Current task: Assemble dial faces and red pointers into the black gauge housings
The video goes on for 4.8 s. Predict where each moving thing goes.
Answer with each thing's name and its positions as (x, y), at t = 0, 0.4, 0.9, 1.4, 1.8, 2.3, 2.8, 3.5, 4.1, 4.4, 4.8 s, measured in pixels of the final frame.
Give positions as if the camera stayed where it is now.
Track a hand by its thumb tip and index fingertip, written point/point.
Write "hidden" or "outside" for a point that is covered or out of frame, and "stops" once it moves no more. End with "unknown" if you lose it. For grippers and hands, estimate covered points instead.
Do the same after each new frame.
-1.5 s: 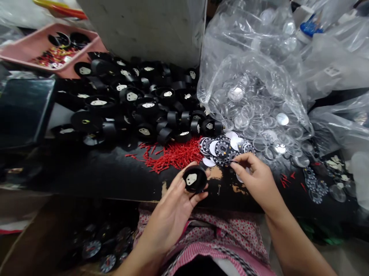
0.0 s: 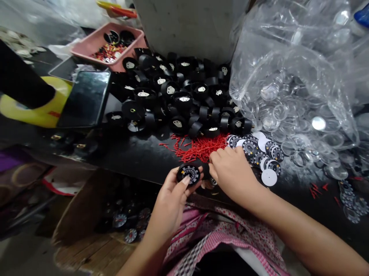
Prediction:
black gauge housing: (189, 175) (205, 171) (217, 166) (219, 170) (219, 174) (216, 169) (228, 172) (230, 172) (228, 172) (231, 180) (169, 210)
printed dial face: (189, 175) (206, 171) (218, 167) (221, 171) (219, 170) (216, 169) (228, 172) (231, 172) (229, 174) hidden hidden
red pointer: hidden hidden (220, 170) (223, 174) (225, 174) (226, 173) (228, 173) (232, 172) (228, 173) hidden hidden
clear round gauge cover: hidden hidden hidden hidden hidden hidden (288, 149) (286, 151) (229, 171) (231, 181) (170, 212)
left hand: (190, 174)/(190, 171) (204, 170)/(206, 162) (220, 169)/(219, 159) (223, 174)/(221, 165) (220, 178)/(220, 165) (215, 168)/(218, 162) (222, 172)/(222, 160) (227, 169)/(228, 160) (224, 166)/(232, 161) (235, 182)/(234, 162) (173, 205)/(175, 191)
right hand: (212, 162)/(213, 164) (220, 169)/(221, 173) (225, 172)/(226, 178) (228, 175)/(231, 184) (226, 178)/(236, 192) (225, 168)/(222, 174) (289, 155)/(288, 142) (278, 148)/(287, 147) (230, 180)/(226, 163) (238, 155)/(235, 171) (249, 180)/(248, 187)

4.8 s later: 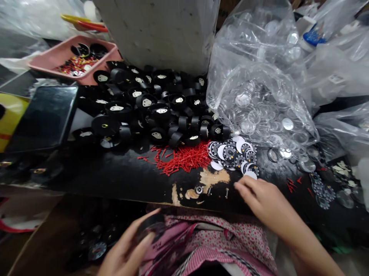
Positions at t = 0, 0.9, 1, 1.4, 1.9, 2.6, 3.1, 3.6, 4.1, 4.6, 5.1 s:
black gauge housing: hidden (147, 146) (162, 161) (192, 176) (203, 174) (192, 192) (180, 180) (174, 172) (193, 172) (194, 179) (190, 178)
printed dial face: hidden (222, 149) (222, 149) (215, 167) (204, 175) (187, 178) (175, 181) (167, 173) (190, 173) (190, 175) (191, 177)
red pointer: hidden hidden hidden hidden hidden hidden hidden (190, 172) (192, 176) (197, 177) (203, 179)
left hand: (155, 221)/(158, 205) (153, 147)/(147, 138) (160, 160)/(158, 153) (177, 168)/(191, 165) (198, 179)/(197, 163) (190, 198)/(192, 182) (173, 179)/(174, 173) (167, 172)/(170, 160) (190, 177)/(190, 164) (191, 182)/(192, 170) (191, 175)/(195, 169)
right hand: (231, 183)/(232, 191) (226, 157)/(225, 151) (222, 154)/(225, 141) (218, 166)/(215, 155) (208, 167)/(211, 169) (197, 190)/(191, 185) (196, 159)/(198, 161) (194, 172)/(198, 177) (196, 176)/(197, 183) (197, 182)/(205, 193) (197, 176)/(197, 181)

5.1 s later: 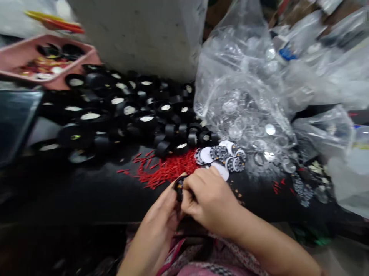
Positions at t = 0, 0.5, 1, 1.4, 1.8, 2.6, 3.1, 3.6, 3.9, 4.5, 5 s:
black gauge housing: (180, 189) (195, 189) (198, 187) (193, 201) (165, 220) outside stops
black gauge housing: hidden hidden hidden hidden hidden (172, 182) (175, 192) (183, 191) (177, 181) (186, 183) (189, 189)
printed dial face: (180, 189) (198, 190) (196, 191) hidden hidden hidden hidden hidden hidden hidden hidden
printed dial face: hidden hidden hidden hidden hidden hidden hidden (228, 155) (206, 174) (188, 183) (191, 190)
clear round gauge cover: hidden (240, 136) (199, 186) (194, 202) (166, 221) outside stops
left hand: (180, 187)/(185, 179) (188, 186)/(192, 175) (195, 186)/(198, 171) (186, 212)/(189, 191) (122, 212)/(123, 194) (158, 179)/(160, 164) (175, 190)/(175, 174) (171, 183)/(185, 177) (167, 177)/(177, 166) (181, 185)/(185, 169) (188, 193)/(190, 176)
right hand: (187, 187)/(187, 192) (238, 134)/(237, 131) (200, 180)/(190, 174) (188, 182)/(192, 195) (175, 202)/(175, 211) (181, 191)/(176, 174) (216, 169)/(213, 158) (230, 149)/(233, 149) (207, 173)/(203, 163) (194, 176)/(196, 173) (194, 182)/(199, 180)

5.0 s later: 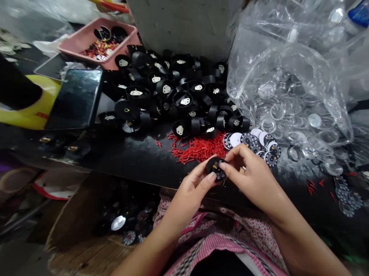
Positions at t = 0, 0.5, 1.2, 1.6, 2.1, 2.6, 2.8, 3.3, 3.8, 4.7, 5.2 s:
black gauge housing: (216, 169) (193, 175) (191, 167) (184, 166) (189, 162) (205, 166) (204, 169) (206, 166) (211, 167) (219, 166) (213, 181)
printed dial face: (217, 171) (194, 176) (192, 167) (185, 166) (190, 162) (206, 167) (206, 171) (207, 166) (212, 167) (219, 166) hidden
red pointer: hidden hidden (208, 164) (211, 162) (211, 164) (205, 171) (206, 174) (209, 171) (212, 167) (219, 166) hidden
clear round gauge cover: hidden hidden hidden hidden hidden hidden hidden hidden hidden (226, 164) (214, 181)
left hand: (215, 172)/(217, 158) (195, 178)/(196, 167) (190, 166)/(196, 157) (185, 166)/(188, 157) (188, 160)/(191, 152) (206, 171)/(204, 160) (207, 174)/(205, 165) (206, 172)/(205, 155) (206, 168)/(206, 156) (207, 161)/(219, 159) (220, 178)/(222, 162)
right hand: (221, 164)/(226, 163) (217, 166)/(216, 169) (209, 166)/(214, 170) (215, 165)/(216, 168) (215, 165)/(216, 169) (212, 170)/(212, 177) (212, 174)/(215, 183) (213, 169)/(210, 170) (244, 140)/(240, 144) (237, 161)/(230, 154) (217, 155)/(220, 174)

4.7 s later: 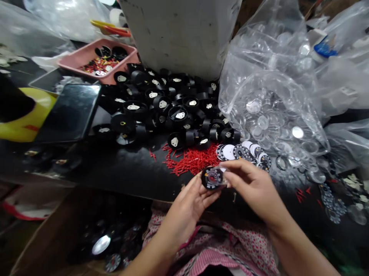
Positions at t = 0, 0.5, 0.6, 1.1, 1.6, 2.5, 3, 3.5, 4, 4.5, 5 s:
black gauge housing: (212, 178) (207, 193) (203, 193) hidden hidden hidden hidden hidden hidden hidden hidden
black gauge housing: hidden hidden hidden (163, 153) (160, 170) (206, 176) (209, 180) (203, 194) (172, 176) (182, 177) (184, 180)
printed dial face: hidden hidden hidden hidden (240, 154) (211, 177) (211, 182) (192, 179) (172, 176) (183, 177) (185, 180)
clear round gauge cover: (219, 176) (208, 193) (204, 193) hidden hidden hidden hidden hidden hidden hidden hidden
left hand: (201, 174)/(212, 171) (213, 189)/(215, 174) (207, 193)/(209, 178) (166, 155)/(166, 146) (160, 165)/(156, 160) (199, 174)/(205, 163) (206, 181)/(211, 169) (205, 198)/(208, 183) (170, 176)/(174, 169) (183, 178)/(189, 172) (183, 179)/(190, 170)
right hand: (228, 172)/(222, 165) (210, 167)/(213, 186) (203, 170)/(208, 188) (193, 197)/(194, 204) (234, 160)/(233, 144) (217, 170)/(214, 167) (214, 175)/(215, 177) (216, 192)/(210, 186) (196, 167)/(197, 169) (202, 173)/(202, 176) (202, 178)/(203, 179)

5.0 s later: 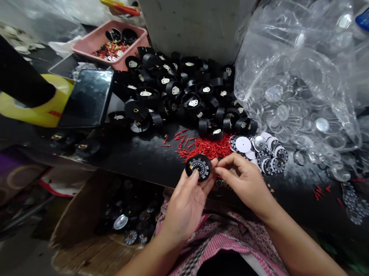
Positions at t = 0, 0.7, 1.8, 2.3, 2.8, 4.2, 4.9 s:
black gauge housing: (198, 169) (195, 172) (211, 167) (211, 171) (208, 174) (222, 173) (224, 180)
printed dial face: (199, 169) (196, 172) (212, 168) (214, 172) hidden (223, 173) hidden
red pointer: (214, 168) (213, 171) (213, 173) (214, 176) hidden (223, 174) hidden
clear round gauge cover: hidden hidden hidden hidden hidden (288, 120) (225, 182)
left hand: (197, 167)/(204, 159) (194, 171)/(199, 160) (211, 171)/(211, 159) (213, 177)/(212, 165) (211, 182)/(209, 166) (215, 169)/(219, 161) (227, 183)/(227, 161)
right hand: (216, 168)/(217, 169) (219, 172)/(220, 175) (218, 174)/(217, 179) (219, 176)/(220, 184) (219, 179)/(221, 190) (291, 118)/(286, 111) (228, 152)/(227, 170)

